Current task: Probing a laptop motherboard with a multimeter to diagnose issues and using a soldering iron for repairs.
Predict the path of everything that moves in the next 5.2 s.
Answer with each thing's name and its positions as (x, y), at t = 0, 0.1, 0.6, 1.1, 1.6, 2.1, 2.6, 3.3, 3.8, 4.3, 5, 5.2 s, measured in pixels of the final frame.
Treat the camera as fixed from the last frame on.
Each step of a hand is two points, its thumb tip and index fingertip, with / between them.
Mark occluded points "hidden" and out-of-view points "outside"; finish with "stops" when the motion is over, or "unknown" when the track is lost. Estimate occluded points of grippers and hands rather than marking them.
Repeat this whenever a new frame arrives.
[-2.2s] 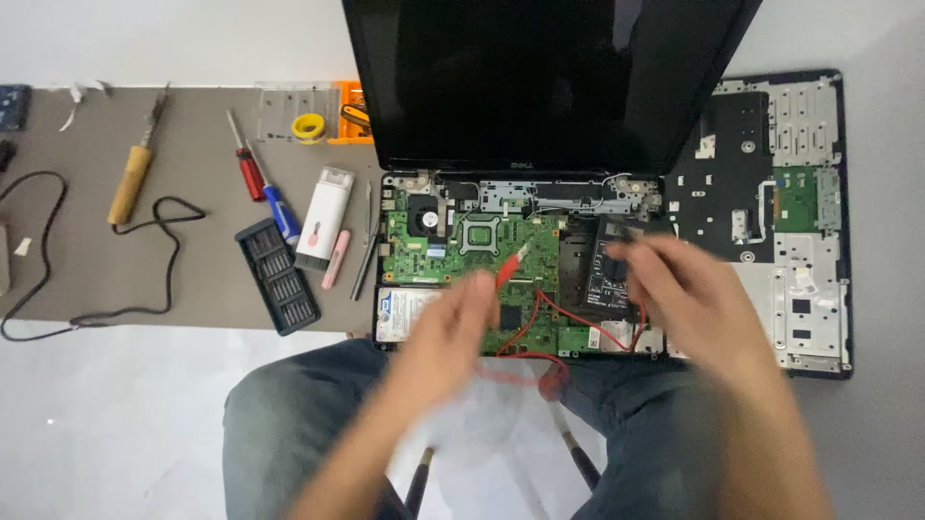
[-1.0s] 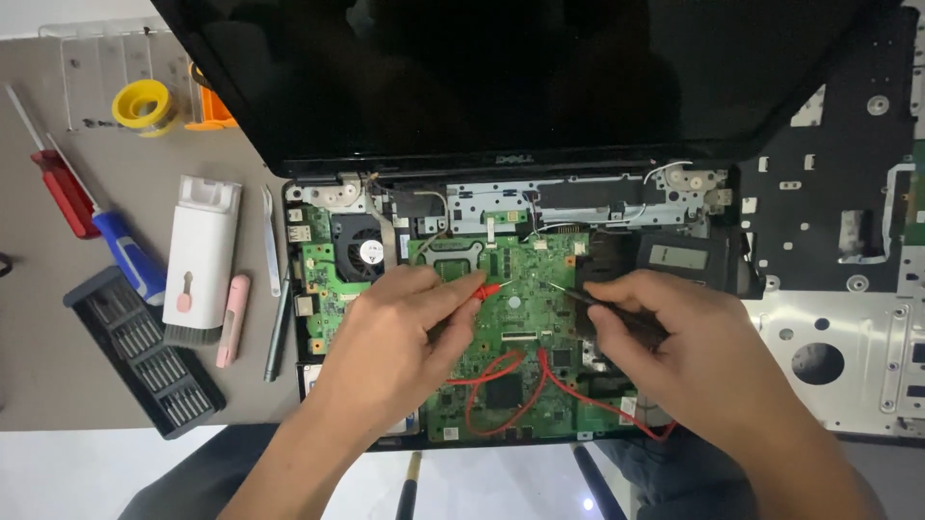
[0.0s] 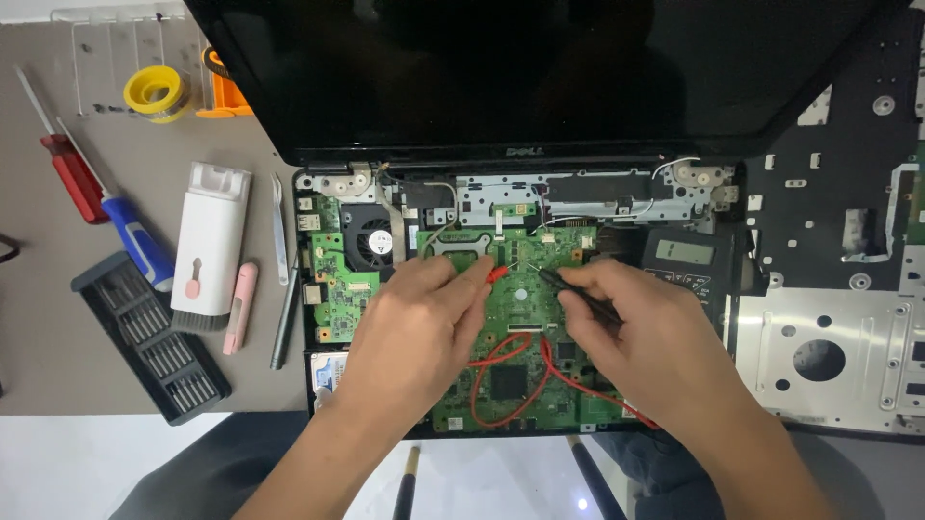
red multimeter probe: (491, 276) (492, 276) (495, 275) (493, 273) (494, 273) (499, 269) (497, 267) (496, 267) (497, 267) (498, 266) (464, 249) (467, 263)
black multimeter probe: (584, 298) (584, 298) (584, 298) (580, 301) (579, 298) (578, 296) (569, 292) (571, 294) (571, 295) (566, 294) (702, 340) (595, 336)
left hand: (474, 295)/(488, 263) (474, 294)/(488, 262) (470, 296)/(491, 259) (473, 288)/(490, 259) (473, 289)/(489, 260) (477, 284)/(488, 265) (474, 284)/(485, 265) (472, 282)/(490, 259) (474, 280)/(489, 257) (471, 285)/(488, 271) (457, 273)/(458, 232) (474, 280)/(492, 260)
right hand: (571, 309)/(568, 280) (570, 310)/(567, 281) (568, 310)/(565, 281) (564, 312)/(560, 283) (565, 312)/(564, 287) (567, 307)/(564, 285) (563, 307)/(565, 282) (564, 309)/(566, 287) (566, 307)/(567, 289) (563, 304)/(563, 289) (708, 349)/(710, 318) (588, 354)/(577, 318)

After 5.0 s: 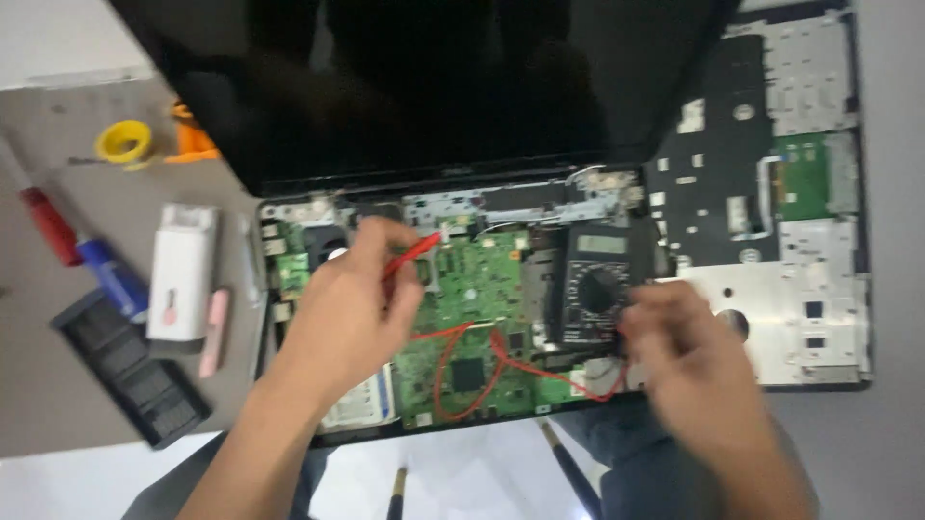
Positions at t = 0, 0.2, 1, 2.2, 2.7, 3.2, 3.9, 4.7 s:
red multimeter probe: (409, 256) (409, 266) (378, 320) (422, 299) (432, 284) stops
black multimeter probe: (630, 321) (536, 325) (643, 345) (546, 349) (548, 350) (545, 345) stops
left hand: (404, 278)/(403, 241) (417, 280)/(430, 261) (441, 311)/(398, 318) (456, 304)/(448, 283) (464, 279)/(462, 284) stops
right hand: (636, 328)/(635, 301) (530, 342)/(519, 311) (610, 342)/(622, 322) (533, 356)/(524, 319) (512, 334)/(519, 314) stops

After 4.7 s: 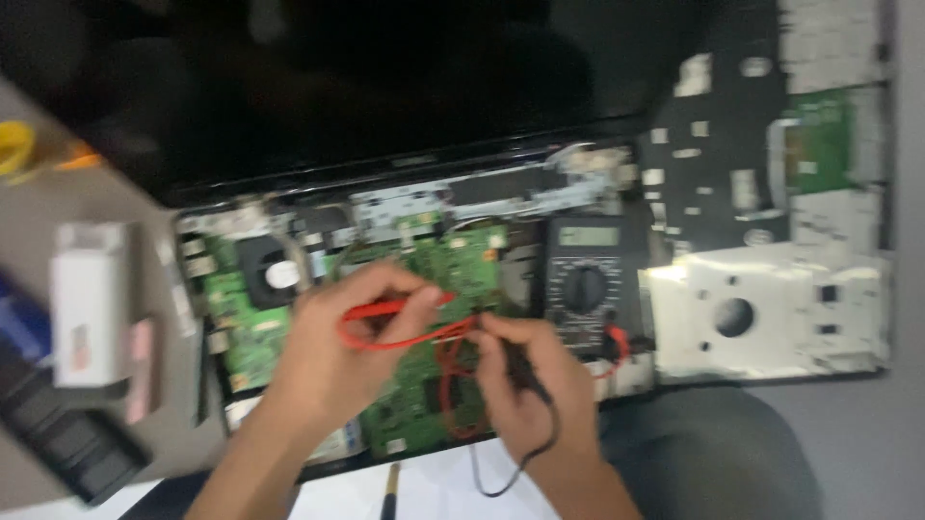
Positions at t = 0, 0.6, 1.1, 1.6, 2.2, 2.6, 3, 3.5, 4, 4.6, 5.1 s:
red multimeter probe: (387, 308) (396, 309) (394, 310) (390, 312) (390, 309) (391, 309) (392, 309) (392, 311) (391, 310) (380, 315) (378, 335)
black multimeter probe: (517, 364) (523, 365) (524, 366) (521, 367) (522, 366) (522, 366) (521, 367) (523, 370) (518, 369) (538, 371) (577, 377)
left hand: (429, 303)/(424, 306) (441, 301)/(433, 311) (439, 302)/(434, 312) (437, 303)/(429, 314) (437, 301)/(433, 312) (439, 301)/(431, 313) (437, 301)/(429, 316) (439, 303)/(431, 313) (437, 303)/(429, 314) (428, 307)/(424, 313) (422, 323)/(419, 316)
right hand: (485, 353)/(490, 328) (490, 356)/(496, 331) (489, 354)/(495, 332) (487, 356)/(493, 331) (489, 355)/(494, 332) (487, 353)/(493, 331) (488, 354)/(494, 331) (486, 357)/(494, 332) (483, 356)/(490, 332) (501, 353)/(510, 331) (533, 348)/(539, 330)

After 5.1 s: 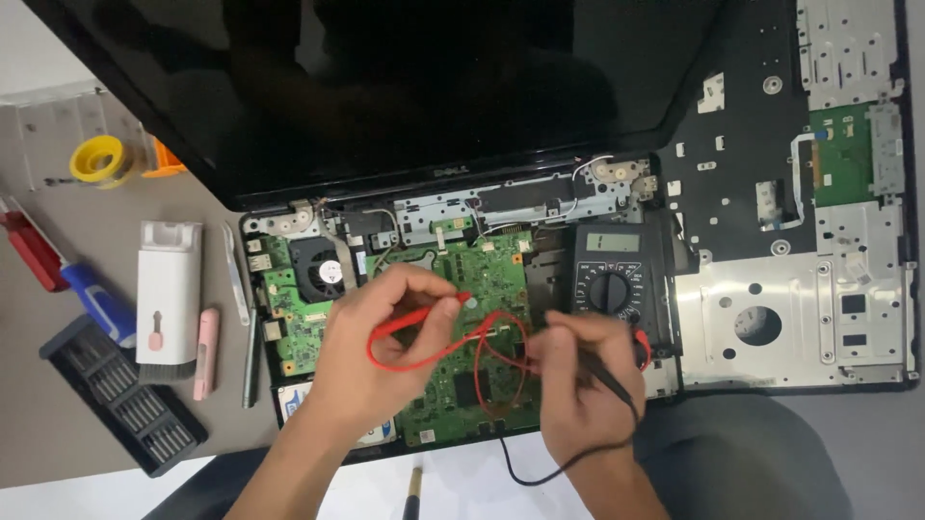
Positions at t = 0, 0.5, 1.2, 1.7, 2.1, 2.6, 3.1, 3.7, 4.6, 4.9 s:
red multimeter probe: (413, 318) (404, 307) (542, 307) (548, 311) (497, 321) (420, 337) (426, 293) stops
black multimeter probe: (596, 365) (546, 447) (635, 319) (613, 321) (636, 326) (552, 370) stops
left hand: (454, 309)/(451, 301) (447, 308)/(449, 292) (583, 354)/(577, 314) (564, 354)/(576, 318) (530, 364)/(517, 280) (432, 328)/(450, 318) (464, 303)/(467, 298) stops
right hand: (554, 337)/(560, 321) (518, 435)/(507, 392) (617, 289)/(632, 307) (620, 289)/(629, 308) (630, 326)/(647, 276) (515, 338)/(519, 314) (514, 337)/(519, 338) stops

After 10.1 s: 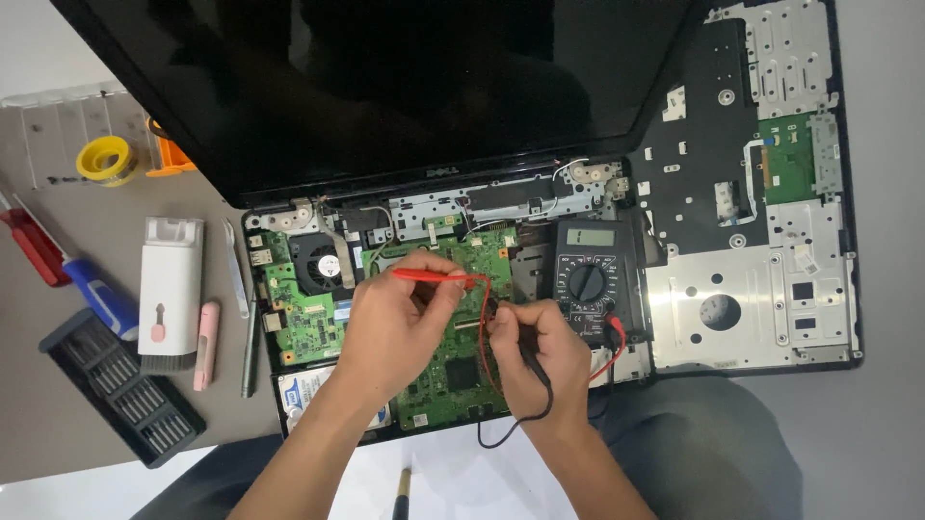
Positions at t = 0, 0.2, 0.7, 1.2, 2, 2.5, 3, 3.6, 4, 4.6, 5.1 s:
red multimeter probe: (422, 274) (419, 273) (421, 274) (424, 276) (329, 338) (372, 348) (410, 392) (289, 423) (218, 385) (205, 341) (242, 339)
black multimeter probe: (530, 355) (530, 355) (529, 356) (530, 357) (571, 363) (580, 342) (600, 387) (563, 364) (544, 344) (514, 341) (436, 382)
left hand: (455, 287)/(457, 284) (455, 284)/(458, 283) (454, 285)/(459, 284) (458, 286)/(460, 285) (362, 350)/(377, 357) (408, 361)/(422, 367) (434, 416)/(439, 419) (313, 444)/(300, 475) (238, 390)/(273, 347) (214, 326)/(241, 325) (256, 332)/(268, 348)
right hand: (500, 322)/(504, 325) (501, 321)/(507, 325) (500, 320)/(504, 325) (500, 320)/(506, 324) (542, 318)/(523, 339) (569, 309)/(550, 323) (557, 366)/(563, 403) (520, 339)/(517, 377) (504, 318)/(505, 348) (495, 329)/(486, 327) (388, 378)/(393, 366)

